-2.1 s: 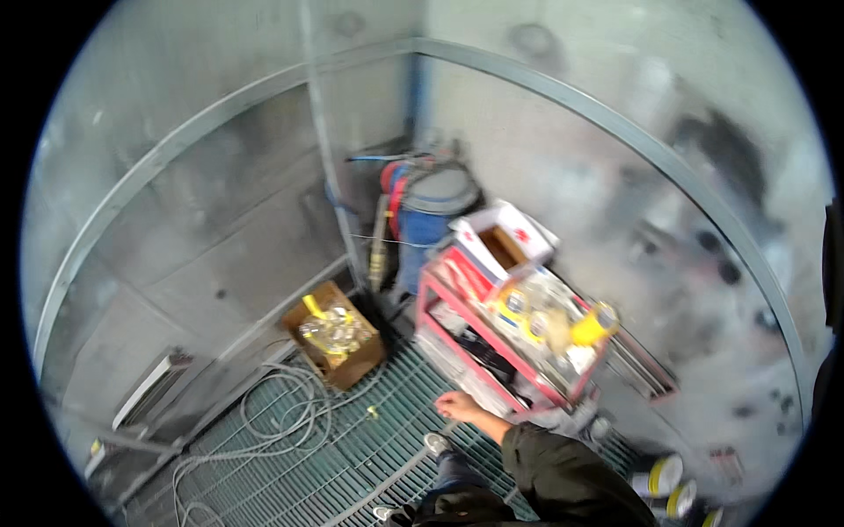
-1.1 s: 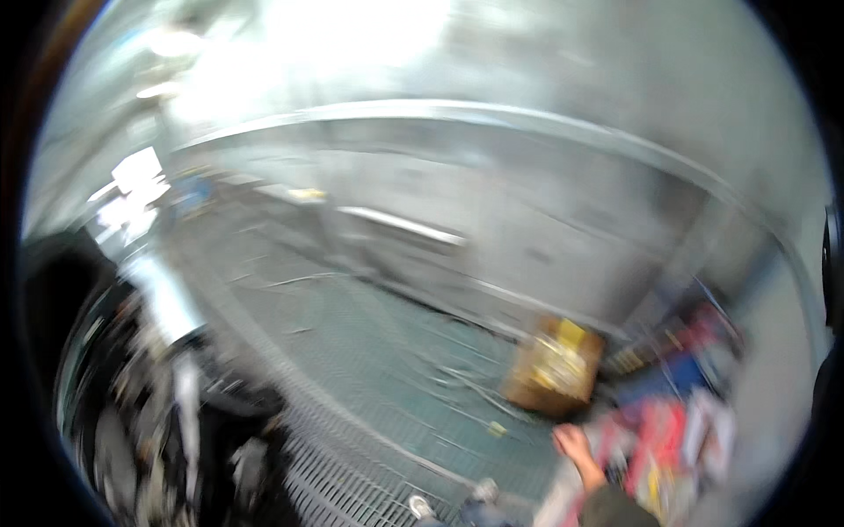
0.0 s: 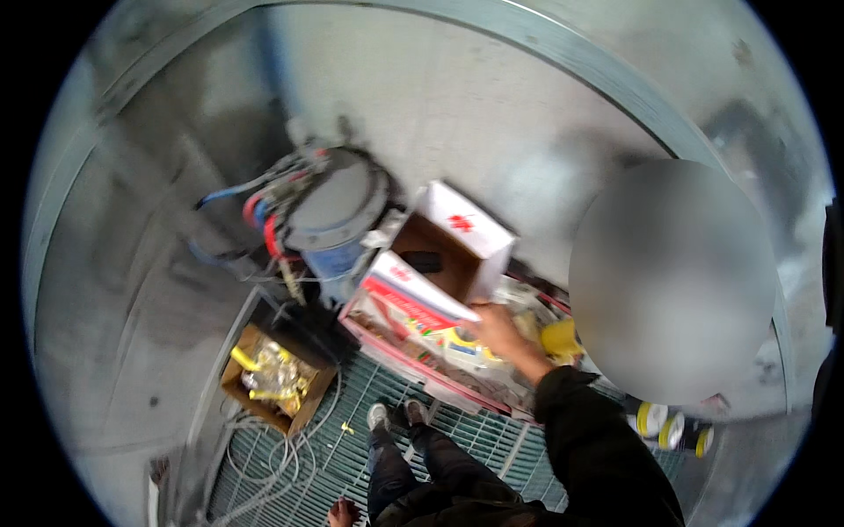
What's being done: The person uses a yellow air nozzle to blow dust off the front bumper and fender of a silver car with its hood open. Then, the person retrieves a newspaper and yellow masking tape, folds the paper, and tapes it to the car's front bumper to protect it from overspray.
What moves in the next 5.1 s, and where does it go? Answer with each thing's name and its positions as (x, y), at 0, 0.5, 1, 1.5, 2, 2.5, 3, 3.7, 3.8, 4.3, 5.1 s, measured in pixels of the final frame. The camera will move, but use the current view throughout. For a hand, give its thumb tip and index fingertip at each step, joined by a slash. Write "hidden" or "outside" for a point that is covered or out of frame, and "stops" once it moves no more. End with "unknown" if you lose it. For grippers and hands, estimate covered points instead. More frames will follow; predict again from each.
yellow air nozzle: hidden hidden hidden (512, 334) (532, 322) (550, 311) (521, 331) outside outside (348, 491) (379, 467)
white and red cardboard box: (439, 260) (419, 287) (414, 297) stops
beige cloth: (525, 327) (525, 327) (524, 334) (499, 361) (491, 368) (491, 368) (491, 368) hidden hidden hidden hidden
left hand: (341, 498)/(350, 498) (299, 450)/(299, 461) (353, 456)/(353, 464) (371, 486)/(369, 488) (384, 490)/(386, 496) (378, 496)/(380, 499) outside outside outside outside (302, 448)/(301, 446)
right hand: (461, 324)/(466, 316) (433, 355)/(433, 345) (513, 366)/(526, 353) (508, 364)/(514, 354) (524, 355)/(528, 337) (546, 330)/(556, 306) (454, 363)/(452, 352) outside outside (352, 496)/(360, 485) (378, 469)/(390, 471)

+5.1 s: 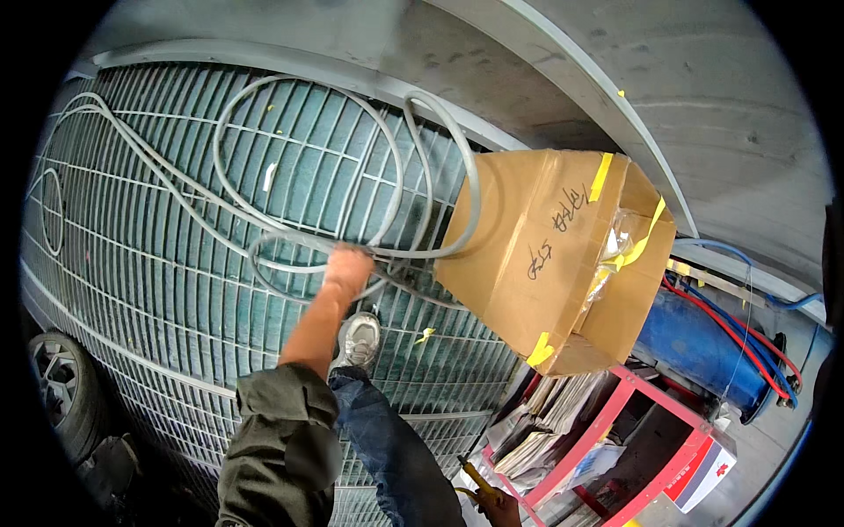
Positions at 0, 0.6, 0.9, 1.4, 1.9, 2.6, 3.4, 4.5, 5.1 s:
yellow air nozzle: (477, 482) (472, 512) outside hidden hidden hidden hidden hidden hidden
long grey air hose: (336, 250) outside hidden hidden hidden hidden hidden hidden hidden
left hand: (365, 269)/(364, 261) outside unknown
right hand: (484, 490)/(477, 494) (468, 523)/(467, 524) outside unknown

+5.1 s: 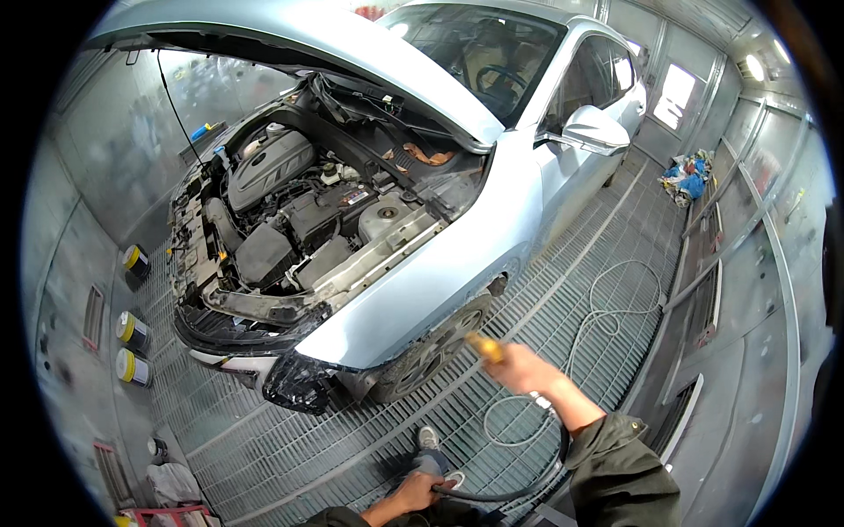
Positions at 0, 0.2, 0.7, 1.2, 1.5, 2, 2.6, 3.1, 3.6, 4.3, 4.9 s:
yellow air nozzle: (488, 349) (503, 266) (535, 206) (567, 217) (573, 269) (553, 282) (463, 363) (366, 372) (344, 372) (342, 369) (327, 299)
long grey air hose: (501, 497) (506, 449) (540, 386) (594, 339) (586, 344) (572, 358) (517, 435) (497, 420) (483, 420) (494, 428) (495, 375)
left hand: (447, 489)/(445, 485) (453, 460)/(452, 457) (491, 412)/(483, 416) (557, 367)/(543, 373) (559, 367)/(544, 379) (538, 381)/(523, 399) (490, 450)/(480, 469) (463, 453)/(461, 469) (455, 453)/(455, 469) (460, 474)/(460, 484) (482, 432)/(476, 432)
right hand: (495, 362)/(499, 358) (504, 283)/(512, 283) (529, 217)/(535, 221) (570, 222)/(574, 228) (565, 274)/(567, 280) (546, 290)/(550, 296) (478, 365)/(469, 353) (390, 367)/(366, 353) (365, 375)/(355, 359) (345, 377)/(352, 360) (328, 311)/(340, 311)

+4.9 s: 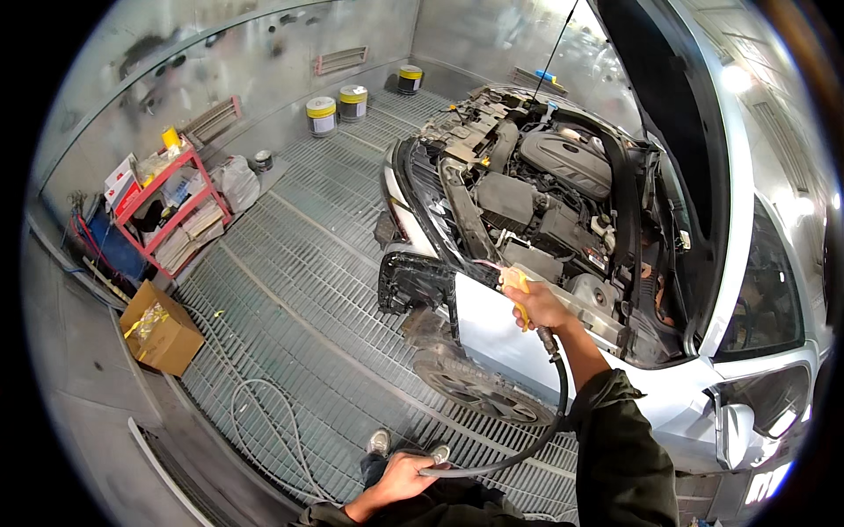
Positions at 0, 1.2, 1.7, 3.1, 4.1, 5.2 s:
yellow air nozzle: (516, 283) (525, 275) (549, 305) (503, 253) (465, 237) (447, 263)
long grey air hose: (508, 462) (541, 439) (567, 457) (475, 424) (448, 402) (442, 428)
left hand: (445, 473)/(442, 467) (488, 469)/(468, 486) (505, 476)/(497, 476) (407, 430)/(390, 435) (372, 403)/(364, 406) (366, 396)/(349, 400)
right hand: (507, 289)/(510, 299) (513, 284)/(512, 293) (543, 312)/(544, 319) (490, 256)/(492, 269) (456, 242)/(462, 257) (433, 279)/(448, 282)

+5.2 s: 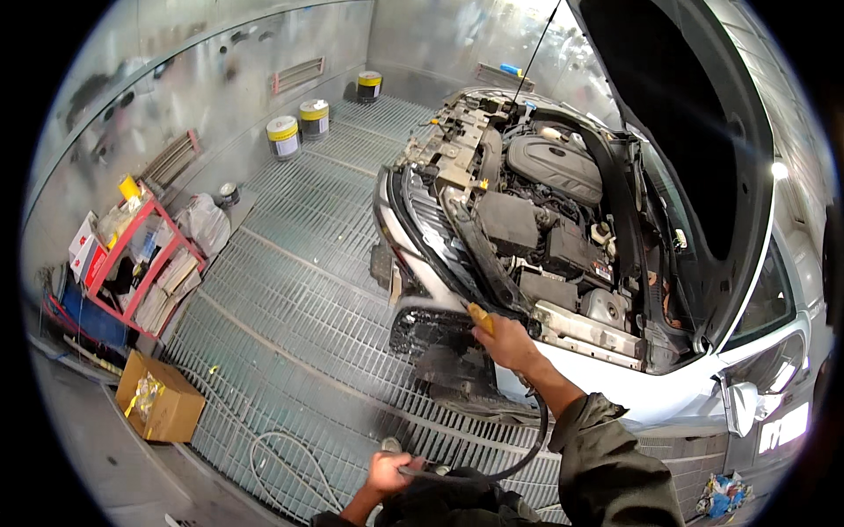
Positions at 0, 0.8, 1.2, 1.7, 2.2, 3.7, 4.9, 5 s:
yellow air nozzle: (480, 318) (467, 346) (437, 344) (429, 358) (439, 346) (483, 383) (515, 374) (520, 370)
long grey air hose: (501, 474) (479, 500) (450, 493) (429, 495) (384, 479) (424, 508) (420, 515) (419, 514)
left hand: (420, 461)/(404, 469) (431, 510)/(418, 519) (397, 504)/(384, 513) (297, 518)/(288, 481) (239, 513)/(236, 486) (339, 490)/(325, 492) (336, 474)/(321, 480) (336, 474)/(321, 479)
right hand: (470, 339)/(482, 335) (464, 366)/(472, 359) (435, 359)/(447, 353) (419, 368)/(434, 366) (424, 352)/(440, 354) (475, 406)/(496, 382) (497, 380)/(508, 379) (501, 376)/(508, 379)

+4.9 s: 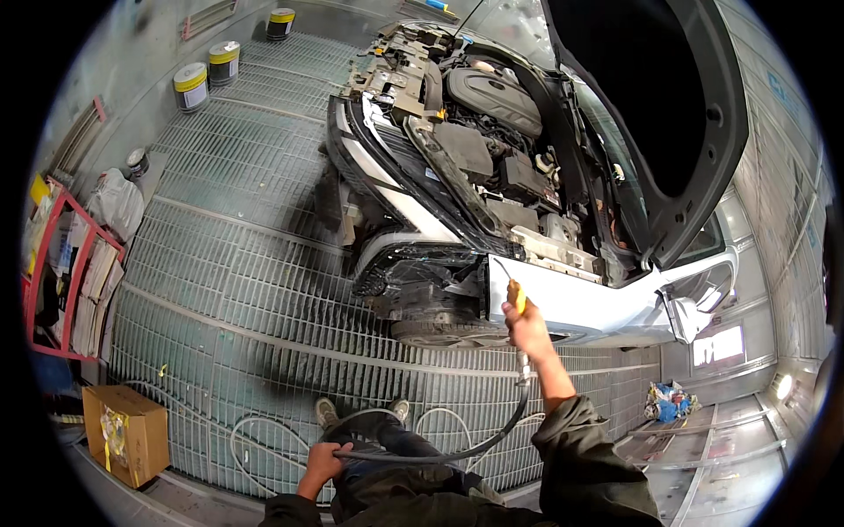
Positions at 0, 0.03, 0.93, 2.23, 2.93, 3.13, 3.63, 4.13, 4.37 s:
yellow air nozzle: (516, 296) (520, 292) (518, 268) (555, 257) (609, 277) (631, 289) (640, 298) (638, 307) (627, 311)
long grey air hose: (448, 457) (448, 456) (515, 456) (562, 406) (593, 408) (608, 404) (606, 406) (578, 413) (566, 416)
left hand: (352, 446)/(338, 458) (353, 445)/(339, 457) (434, 436)/(416, 444) (487, 387)/(468, 401) (524, 381)/(500, 391) (546, 386)/(524, 394) (548, 394)/(529, 397) (538, 382)/(516, 389) (529, 380)/(508, 388)
right hand: (503, 305)/(507, 302) (505, 300)/(508, 302) (515, 278)/(512, 285) (558, 270)/(560, 276) (607, 287)/(605, 293) (628, 299)/(628, 304) (641, 305)/(644, 304) (633, 307)/(632, 306) (626, 315)/(622, 313)

